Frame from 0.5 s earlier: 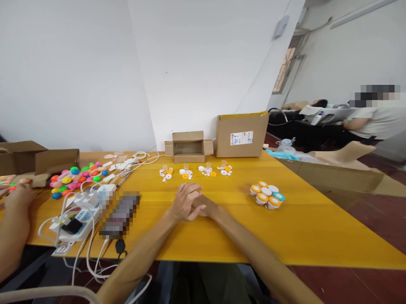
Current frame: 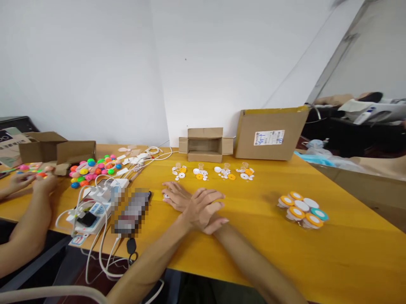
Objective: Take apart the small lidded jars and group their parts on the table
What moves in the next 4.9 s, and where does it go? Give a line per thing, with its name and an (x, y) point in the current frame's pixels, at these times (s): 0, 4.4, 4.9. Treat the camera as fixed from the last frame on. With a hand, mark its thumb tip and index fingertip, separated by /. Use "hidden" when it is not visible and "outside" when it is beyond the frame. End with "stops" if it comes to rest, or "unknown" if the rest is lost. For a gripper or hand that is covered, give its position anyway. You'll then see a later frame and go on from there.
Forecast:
left hand: (227, 223)/(227, 207) (196, 186)/(198, 180) unknown

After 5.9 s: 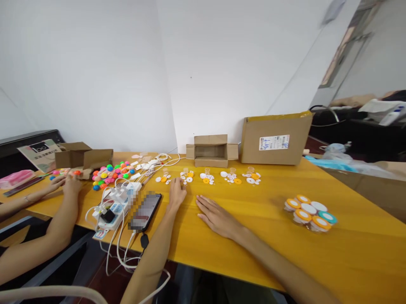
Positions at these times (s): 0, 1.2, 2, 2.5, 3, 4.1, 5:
small jar with orange lid: (292, 205) hidden (216, 199) stops
left hand: (181, 188)/(184, 184) (185, 180)/(182, 178) (216, 197)/(216, 194) (215, 200)/(215, 200) (221, 204)/(220, 200) (222, 208)/(214, 200) (222, 208)/(214, 200)
right hand: (199, 216)/(192, 202) (281, 201)/(276, 192) (215, 204)/(211, 196) (215, 204)/(219, 195) (218, 201)/(217, 198) (217, 204)/(216, 196) (217, 201)/(216, 200)

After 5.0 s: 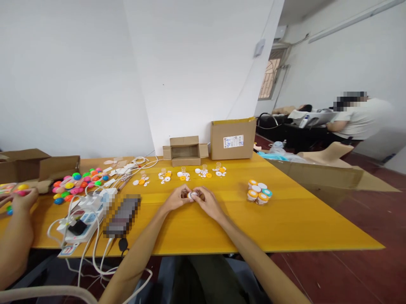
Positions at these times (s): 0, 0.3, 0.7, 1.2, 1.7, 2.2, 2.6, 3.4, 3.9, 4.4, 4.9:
right hand: (193, 195)/(192, 195) (193, 195)/(190, 193) (193, 196)/(191, 188) (192, 196)/(191, 190) (193, 197)/(191, 191) (198, 190)/(194, 182) (202, 192)/(199, 189) (193, 197)/(190, 197) (193, 199)/(189, 198) (194, 199)/(193, 200) (197, 192)/(197, 193)

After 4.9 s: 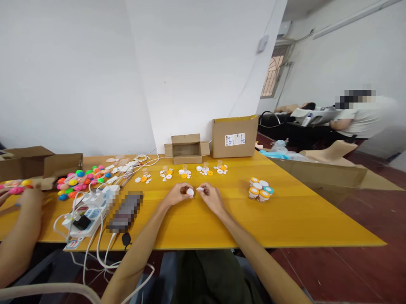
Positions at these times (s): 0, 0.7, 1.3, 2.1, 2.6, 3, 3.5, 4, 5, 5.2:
left hand: (193, 198)/(192, 192) (190, 195)/(190, 192) (195, 191)/(196, 193) (196, 191)/(196, 190) (195, 189)/(194, 188) (195, 190)/(194, 189) (195, 191)/(193, 189) (194, 190)/(193, 190) stops
right hand: (198, 190)/(198, 191) (201, 183)/(201, 180) (191, 195)/(197, 191) (192, 194)/(194, 192) (193, 191)/(193, 195) (193, 190)/(193, 197) (194, 189)/(195, 198) (195, 187)/(195, 197) (197, 185)/(199, 191) (196, 187)/(196, 190)

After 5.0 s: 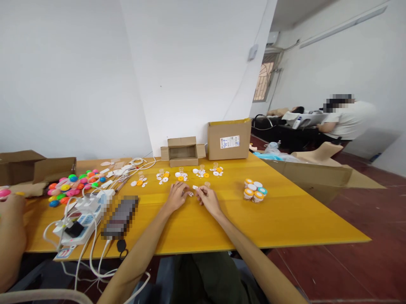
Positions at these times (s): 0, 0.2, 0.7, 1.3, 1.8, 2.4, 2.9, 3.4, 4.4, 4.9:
left hand: (189, 192)/(190, 193) (190, 190)/(192, 191) (192, 191)/(192, 190) (195, 193)/(193, 192) (195, 194)/(194, 193) (196, 199)/(194, 195) (192, 196)/(192, 194) (191, 194)/(192, 195) (191, 196)/(193, 195) (183, 200)/(187, 195)
right hand: (194, 188)/(195, 194) (193, 190)/(192, 193) (192, 191)/(187, 193) (193, 190)/(195, 200) (196, 185)/(196, 197) (198, 189)/(197, 193) (193, 194)/(189, 196) (199, 195)/(196, 195) (200, 193)/(195, 186) (201, 198)/(190, 191)

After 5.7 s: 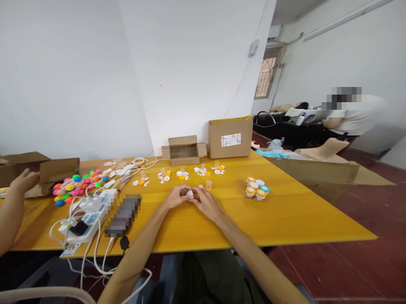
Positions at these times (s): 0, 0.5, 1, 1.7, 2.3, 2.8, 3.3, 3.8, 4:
left hand: (195, 197)/(193, 194) (193, 198)/(192, 196) (193, 194)/(194, 194) (188, 193)/(189, 187) (189, 193)/(190, 194) (190, 193)/(193, 193) (190, 192)/(195, 190) stops
right hand: (192, 199)/(189, 193) (192, 202)/(189, 193) (193, 201)/(189, 193) (189, 201)/(186, 192) (201, 194)/(195, 192) (205, 194)/(197, 188) (205, 194)/(199, 189) (202, 187)/(204, 173) (202, 186)/(208, 170)

